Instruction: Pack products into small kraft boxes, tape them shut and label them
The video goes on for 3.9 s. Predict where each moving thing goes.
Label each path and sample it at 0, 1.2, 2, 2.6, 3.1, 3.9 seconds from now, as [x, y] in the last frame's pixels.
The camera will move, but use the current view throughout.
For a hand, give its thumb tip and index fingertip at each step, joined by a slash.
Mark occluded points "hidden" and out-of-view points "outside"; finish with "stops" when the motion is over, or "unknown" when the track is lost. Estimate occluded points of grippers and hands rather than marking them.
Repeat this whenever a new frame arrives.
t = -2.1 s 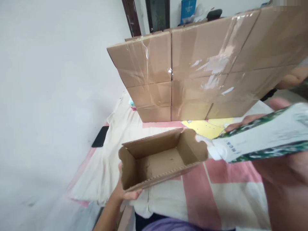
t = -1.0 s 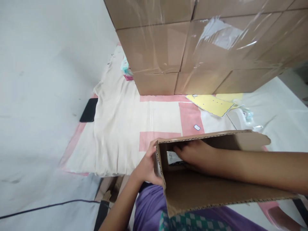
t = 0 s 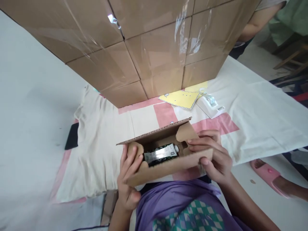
small kraft box: [163, 156] [167, 148] [166, 150] stops
right hand: [202, 159]/[191, 147] [200, 148]/[191, 136] [211, 101]/[211, 102] [215, 101]/[213, 102] [218, 108]/[215, 111] [218, 111]/[217, 117]

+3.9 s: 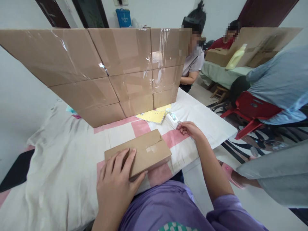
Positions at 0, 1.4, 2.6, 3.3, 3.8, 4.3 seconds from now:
small kraft box: [140, 154] [142, 156] [139, 156] [136, 163] [135, 163] [134, 162]
piece of clear tape: [180, 124] [179, 128] [132, 169] [139, 154] stops
left hand: [140, 167]/[134, 150] [142, 169]/[134, 152] [131, 170]/[130, 175] [137, 155]/[138, 158] [141, 154]/[139, 157] [142, 153]/[137, 154]
right hand: [178, 123]/[179, 127] [177, 124]/[178, 130] [140, 172]/[134, 170] [149, 149]/[141, 143] stops

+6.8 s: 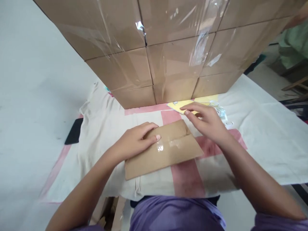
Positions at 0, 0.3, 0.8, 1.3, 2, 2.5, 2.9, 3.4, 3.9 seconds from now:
small kraft box: [163, 149] [166, 150] [164, 145] [168, 148] [159, 144] [150, 154] [156, 155] [155, 158] [154, 159]
piece of clear tape: [160, 146] [160, 145] [160, 144] [161, 146] [156, 145] [142, 155] [147, 155] [143, 158] [141, 159]
blue-edged white label: [175, 103] [175, 102] [175, 102] [177, 107] [171, 108] [180, 119] [189, 132] [191, 134] [189, 137]
blue-edged white label: hidden hidden hidden hidden hidden hidden [181, 149] [174, 157] [185, 144]
left hand: [160, 136]/[159, 133] [167, 149]/[159, 135] [166, 149]/[161, 131] [167, 151]/[161, 135] [159, 150]/[155, 137] [141, 155]/[132, 143] [145, 146]/[139, 137] [142, 146]/[136, 139] [141, 147]/[135, 140]
right hand: [184, 113]/[177, 112] [178, 103]/[178, 103] [177, 102]/[181, 106] [178, 108]/[177, 107] [169, 108]/[176, 110] unknown

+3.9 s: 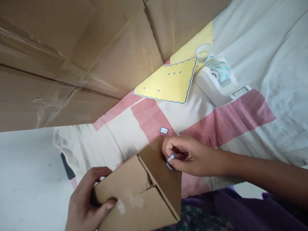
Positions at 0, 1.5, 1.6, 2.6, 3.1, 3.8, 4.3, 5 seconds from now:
piece of clear tape: [121, 207] [125, 201] [124, 200] [120, 205] [122, 209] stops
blue-edged white label: [171, 158] [158, 78] [165, 101] [166, 164] [167, 166] stops
blue-edged white label: [169, 166] [161, 91] stops
right hand: [170, 162]/[172, 159] [155, 73]/[157, 79] [157, 96]/[160, 100] [164, 165]/[169, 164] unknown

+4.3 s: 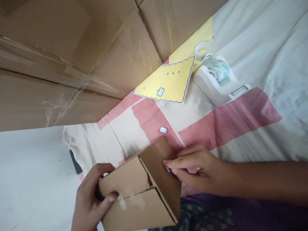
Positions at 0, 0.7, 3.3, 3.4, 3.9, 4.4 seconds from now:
small kraft box: [141, 189] [140, 189] outside outside outside hidden
blue-edged white label: [167, 167] [166, 166] outside outside hidden hidden
right hand: [173, 171]/[163, 172] [174, 169]/[169, 178] unknown

